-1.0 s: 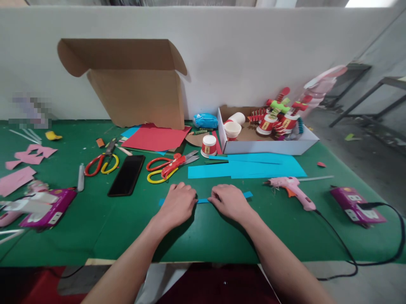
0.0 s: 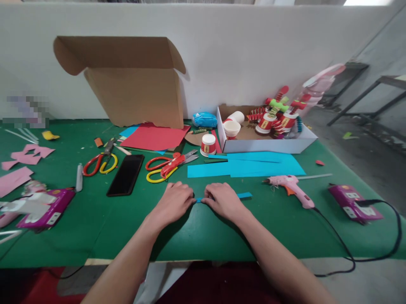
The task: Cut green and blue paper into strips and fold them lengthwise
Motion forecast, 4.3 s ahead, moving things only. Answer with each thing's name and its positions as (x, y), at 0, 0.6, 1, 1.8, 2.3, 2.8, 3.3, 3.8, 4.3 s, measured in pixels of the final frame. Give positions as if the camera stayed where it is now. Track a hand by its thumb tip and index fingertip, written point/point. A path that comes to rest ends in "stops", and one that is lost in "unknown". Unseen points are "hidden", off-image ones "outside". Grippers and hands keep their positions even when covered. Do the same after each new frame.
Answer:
left hand: (194, 198)/(189, 203) (191, 197)/(187, 202) (190, 195)/(186, 199) (202, 213)/(210, 202) (206, 212)/(214, 201) (207, 212)/(216, 199) stops
right hand: (201, 200)/(206, 199) (201, 199)/(207, 199) (202, 199)/(206, 199) (226, 196)/(228, 201) (228, 198)/(233, 202) (228, 194)/(232, 199) (228, 195)/(234, 199) (239, 197)/(240, 202) (240, 195)/(244, 200)

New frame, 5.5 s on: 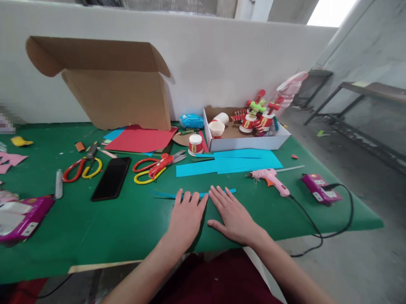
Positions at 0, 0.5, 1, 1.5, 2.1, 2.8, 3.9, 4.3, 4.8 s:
left hand: (198, 206)/(206, 195) (197, 205)/(207, 195) (198, 206)/(202, 198) (153, 198)/(157, 190) (156, 207)/(161, 207) (156, 203)/(153, 209) (143, 193)/(144, 201) (185, 224)/(180, 204) (170, 223)/(165, 204)
right hand: (205, 223)/(205, 192) (218, 206)/(216, 188) (205, 158)/(188, 163) (178, 176)/(176, 183) (176, 208)/(179, 206) (175, 202)/(180, 202) stops

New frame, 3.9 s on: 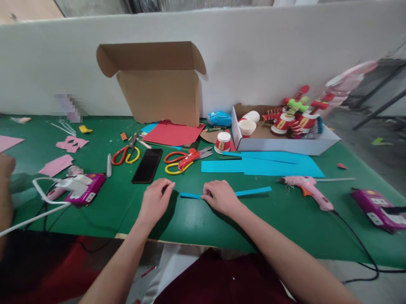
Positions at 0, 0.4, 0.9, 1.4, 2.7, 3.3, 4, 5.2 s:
left hand: (174, 184)/(174, 191) (209, 219)/(205, 199) (196, 216)/(191, 197) (189, 212)/(195, 199) (205, 209)/(207, 199) (220, 215)/(220, 201) (191, 212)/(194, 197) (190, 210)/(187, 197)
right hand: (201, 197)/(206, 198) (202, 195)/(205, 197) (201, 196)/(206, 197) (200, 196)/(205, 197) (224, 199)/(220, 193) (221, 227)/(217, 198) unknown

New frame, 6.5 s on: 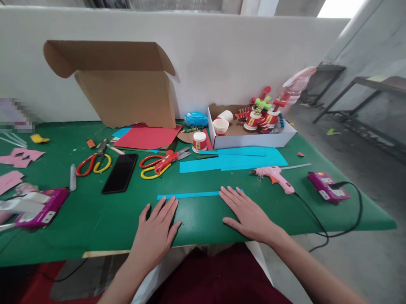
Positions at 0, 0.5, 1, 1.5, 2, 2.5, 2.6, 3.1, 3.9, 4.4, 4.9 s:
narrow folded blue paper strip: (200, 194) (201, 195) (196, 149) (202, 151) (204, 155) (206, 160) (207, 162) (207, 161) (202, 185) (199, 195) (201, 196)
left hand: (178, 220)/(179, 202) (188, 199)/(188, 196) (198, 150)/(190, 154) (202, 158)/(196, 161) (205, 162)/(201, 169) (208, 168)/(202, 175) (208, 170)/(202, 176) (208, 168)/(204, 175) (190, 152)/(187, 157) (197, 159)/(193, 161) (194, 157)/(194, 162)
right hand: (221, 219)/(216, 193) (234, 196)/(223, 181) (227, 139)/(216, 138) (197, 152)/(197, 157) (201, 151)/(201, 156) (221, 141)/(219, 147) (225, 139)/(222, 145) (222, 138)/(209, 141) (188, 164)/(187, 174) (192, 155)/(187, 168) (190, 159)/(189, 170)

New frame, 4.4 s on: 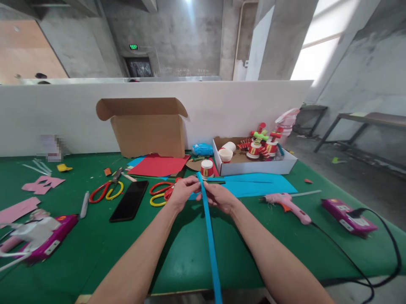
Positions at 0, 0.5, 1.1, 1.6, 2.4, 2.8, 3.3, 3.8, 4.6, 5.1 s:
narrow folded blue paper strip: (209, 223) (210, 224) (208, 230) (214, 231) (208, 227) (205, 221) (202, 217) (203, 217) (207, 223) (206, 226)
left hand: (206, 183)/(201, 186) (203, 182)/(202, 187) (205, 182)/(198, 187) (197, 174)/(198, 178) (200, 177)/(197, 184) (194, 172)/(192, 179) (189, 169)/(188, 175) (191, 170)/(191, 178) (197, 173)/(194, 182) (198, 173)/(194, 182)
right hand: (201, 180)/(196, 194) (199, 184)/(197, 195) (198, 183)/(195, 194) (194, 190)/(193, 196) (192, 190)/(191, 198) (188, 193)/(188, 202) (188, 194)/(185, 201) (194, 184)/(188, 196) (192, 189)/(189, 197) (193, 189)/(189, 196)

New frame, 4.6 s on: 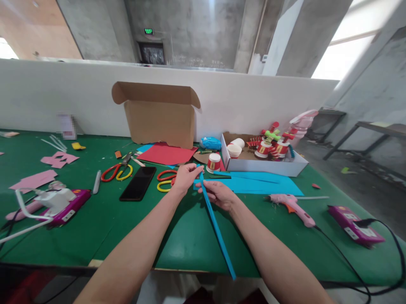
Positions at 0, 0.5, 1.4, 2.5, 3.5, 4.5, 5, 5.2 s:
narrow folded blue paper strip: (211, 214) (210, 216) (210, 216) (202, 214) (198, 215) (201, 198) (206, 194) (205, 194)
left hand: (206, 165)/(202, 173) (207, 165)/(202, 174) (207, 165)/(203, 173) (213, 177)/(203, 181) (219, 191)/(209, 192) (219, 186)/(210, 189) (221, 190)/(211, 192) (221, 190)/(211, 193)
right hand: (200, 180)/(196, 187) (201, 179)/(196, 186) (200, 179)/(197, 187) (212, 170)/(207, 175) (216, 171)/(217, 177) (211, 173)/(210, 178) (215, 171)/(214, 175) (215, 170)/(215, 175)

